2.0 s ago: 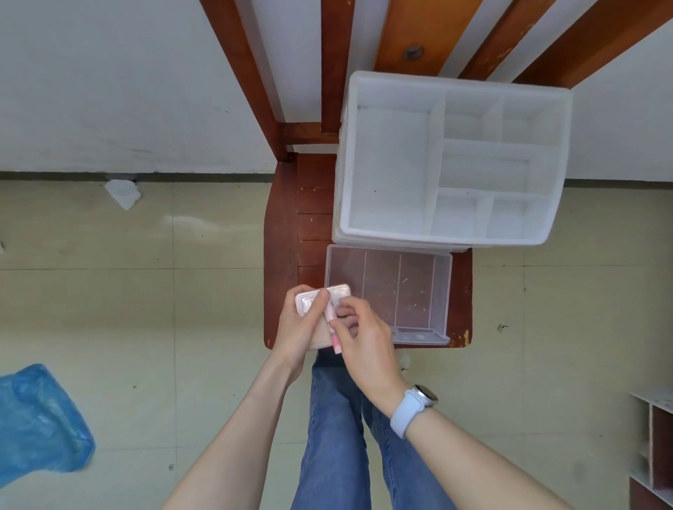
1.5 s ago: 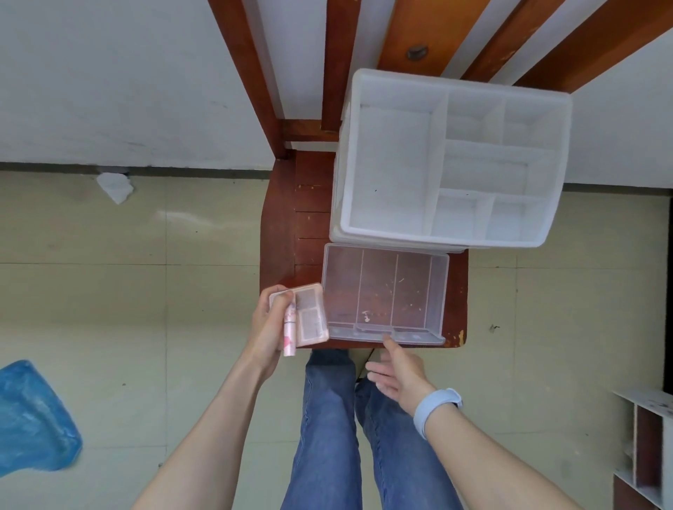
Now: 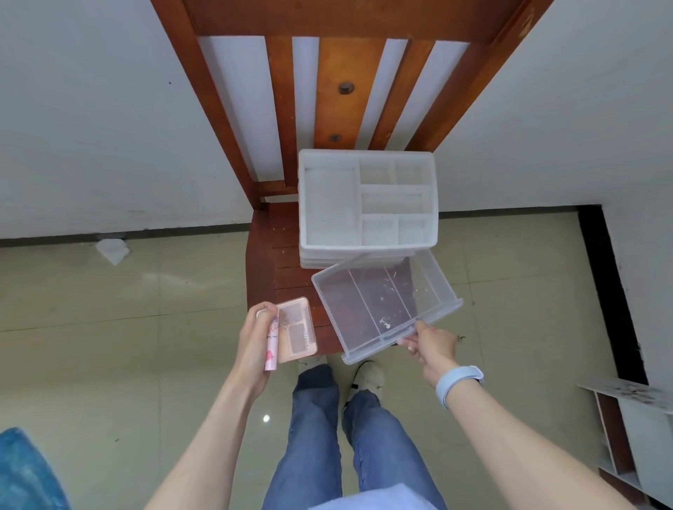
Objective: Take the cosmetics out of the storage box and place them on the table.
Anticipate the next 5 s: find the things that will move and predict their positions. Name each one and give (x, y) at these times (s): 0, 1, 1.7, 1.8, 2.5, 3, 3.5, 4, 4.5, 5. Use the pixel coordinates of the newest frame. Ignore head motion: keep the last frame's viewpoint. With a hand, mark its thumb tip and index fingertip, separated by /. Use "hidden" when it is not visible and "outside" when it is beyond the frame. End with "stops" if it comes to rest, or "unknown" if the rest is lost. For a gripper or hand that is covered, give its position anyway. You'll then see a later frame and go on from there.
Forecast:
clear plastic drawer: (385, 302) (370, 266) (370, 264) (370, 264) hidden hidden hidden hidden hidden hidden
pink lip gloss tube: (271, 343) (264, 350) (333, 348) (376, 357) outside outside hidden hidden hidden hidden
peach eyeshadow palette: (291, 330) (285, 339) (357, 339) (403, 351) outside outside outside hidden hidden hidden
left hand: (276, 308)/(280, 309) (269, 316)/(273, 320) (340, 310)/(348, 312) (394, 317)/(403, 316) outside outside unknown
right hand: (418, 327)/(415, 332) (360, 292)/(383, 266) (370, 335)/(364, 325) (418, 351)/(418, 343) outside outside unknown

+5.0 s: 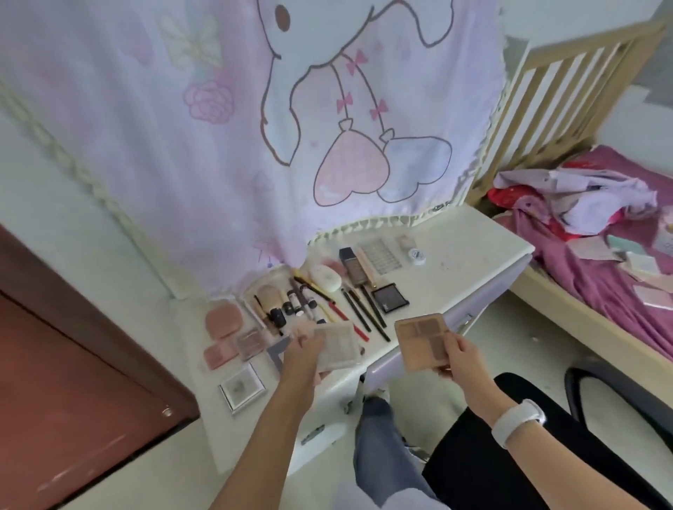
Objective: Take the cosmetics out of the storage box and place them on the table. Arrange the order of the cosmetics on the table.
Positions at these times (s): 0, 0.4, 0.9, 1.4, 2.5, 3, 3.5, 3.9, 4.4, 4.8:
pink lip gloss tube: (302, 332) (377, 268) (428, 225) hidden (443, 246) (443, 254) hidden hidden hidden hidden
peach eyeshadow palette: (423, 342) (441, 238) (465, 238) (458, 233) (472, 232) hidden hidden hidden hidden hidden
translucent white makeup palette: (335, 346) (389, 262) (439, 239) (434, 235) (436, 236) (436, 236) hidden hidden hidden hidden
round pink powder compact: (223, 320) (223, 320) (223, 320) (223, 320) (223, 320) (223, 320) (223, 314) (253, 282) (299, 269) (303, 262)
left hand: (321, 335)/(321, 329) (380, 245)/(373, 246) (428, 228)/(431, 230) (445, 228)/(430, 224) (439, 281)/(435, 270) (313, 311)/(308, 303) (235, 316)/(203, 311) (263, 287)/(214, 267) (303, 278)/(269, 257) (296, 274)/(268, 259)
right hand: (445, 336)/(434, 338) (456, 234)/(447, 235) (476, 226)/(471, 227) (468, 225)/(468, 221) (438, 253)/(433, 246) (356, 276)/(344, 275) (273, 279)/(260, 283) (254, 273)/(243, 272) (292, 273)/(274, 276) (286, 249)/(280, 265)

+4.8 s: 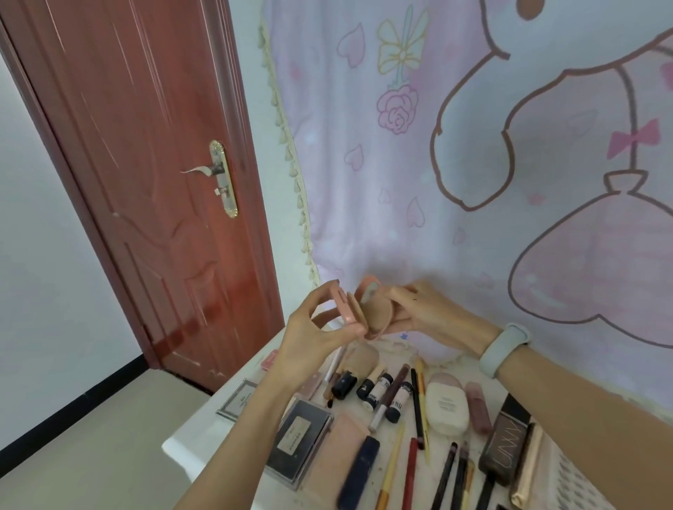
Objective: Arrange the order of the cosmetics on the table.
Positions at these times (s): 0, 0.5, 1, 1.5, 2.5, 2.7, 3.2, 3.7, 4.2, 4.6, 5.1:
round pink powder compact: (361, 309) (319, 320) (313, 319) (319, 315) (307, 324) stops
small pink blush duo: (270, 360) (270, 360) (270, 360) (273, 360) (279, 362) (279, 361) (273, 313) (288, 310) (301, 321) (291, 321) (296, 345)
left hand: (361, 329)/(346, 288) (311, 312)/(326, 317) (314, 314)/(303, 303) (324, 330)/(328, 310) (279, 374)/(287, 344) (281, 373)/(287, 344) (278, 320)/(279, 292) (307, 328)/(297, 299) (316, 339)/(309, 299) (304, 338)/(296, 305) (296, 356)/(291, 328)
right hand: (375, 293)/(366, 312) (342, 284)/(342, 314) (338, 299)/(334, 324) (345, 307)/(338, 323) (357, 308)/(349, 305) (342, 319)/(333, 313) (304, 317)/(293, 311) (305, 309)/(296, 308) (310, 322)/(302, 323) (322, 324)/(320, 323) (320, 342)/(321, 343)

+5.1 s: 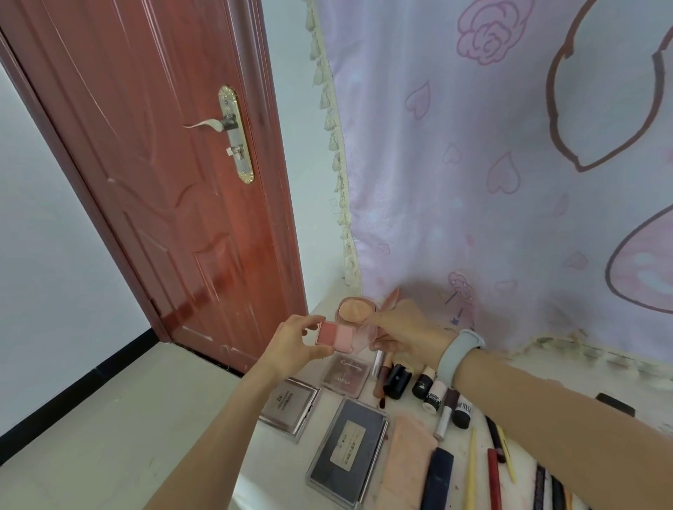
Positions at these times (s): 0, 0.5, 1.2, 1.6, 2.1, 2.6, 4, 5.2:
small clear eyeshadow quad: (346, 375) (346, 375) (350, 371) (347, 367) (353, 330) (343, 332) (316, 350) (305, 362)
left hand: (334, 346)/(325, 312) (337, 346)/(327, 315) (359, 381)/(333, 358) (351, 369)/(337, 337) (337, 317)/(354, 318) (345, 315)/(354, 312) (302, 321)/(327, 340) (292, 331)/(301, 353)
right hand: (366, 332)/(367, 333) (366, 325)/(372, 330) (390, 334)/(380, 330) (396, 344)/(384, 336) (357, 344)/(352, 318) (359, 341)/(352, 332) (364, 329)/(364, 337) (350, 379)/(340, 377)

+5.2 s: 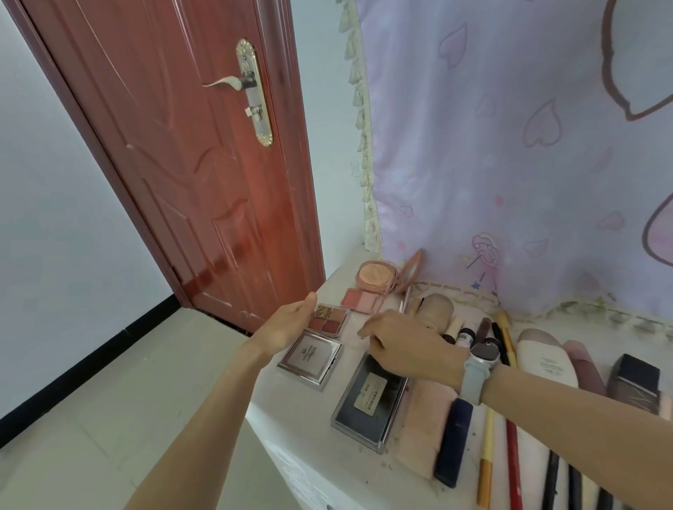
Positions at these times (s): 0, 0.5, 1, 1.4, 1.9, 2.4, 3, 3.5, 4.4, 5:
square silver compact: (310, 358) (313, 361) (312, 324) (345, 318) (334, 328) (331, 323) (326, 327) (331, 319) (311, 347) (313, 353)
left hand: (315, 290)/(323, 312) (332, 371)/(306, 324) (329, 319)/(321, 302) (324, 290)/(332, 289) (338, 303)/(329, 295) (333, 299)/(326, 297) (326, 305)/(322, 303) (320, 302)/(327, 299) (304, 334)/(291, 315) (309, 362)/(306, 340)
right hand: (372, 336)/(361, 335) (365, 330)/(351, 327) (336, 320)/(322, 305) (347, 317)/(334, 311) (346, 320)/(359, 337) (343, 319)/(348, 323) (337, 322)/(344, 327) (339, 314)/(344, 328) (339, 327)/(344, 310) (331, 348)/(343, 317)

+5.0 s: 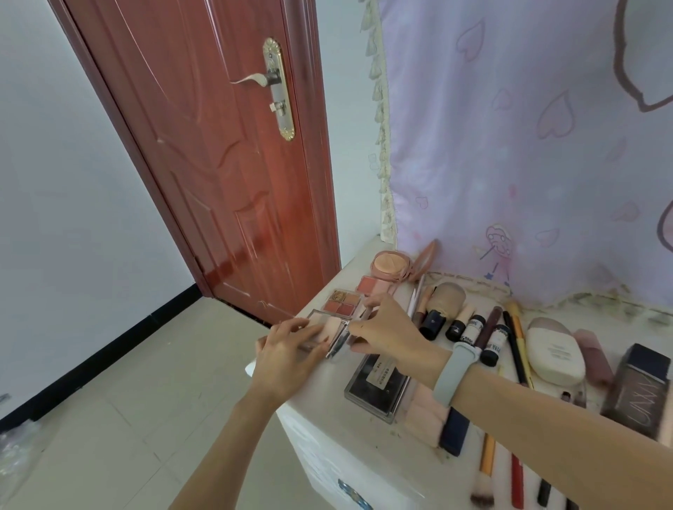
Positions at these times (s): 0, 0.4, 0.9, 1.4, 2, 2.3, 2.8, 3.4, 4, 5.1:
black rectangular powder compact with clear case: (379, 381) (379, 381) (373, 377) (394, 359) (523, 351) (512, 355) (448, 401) (420, 401) (385, 412) (378, 384)
left hand: (325, 341)/(322, 322) (326, 334)/(326, 310) (321, 351)/(327, 319) (320, 350)/(336, 350) (468, 346)/(477, 326) (464, 341)/(462, 331) (429, 368)/(400, 341) (407, 377)/(371, 344) (347, 364)/(369, 372) (361, 386)/(350, 356)
right hand: (346, 327)/(358, 300) (355, 312)/(367, 293) (357, 406)/(366, 334) (372, 387)/(381, 304) (514, 346)/(523, 328) (517, 362)/(518, 345) (438, 389)/(418, 371) (406, 387)/(427, 406) (398, 378)/(406, 393) (431, 359)/(429, 340)

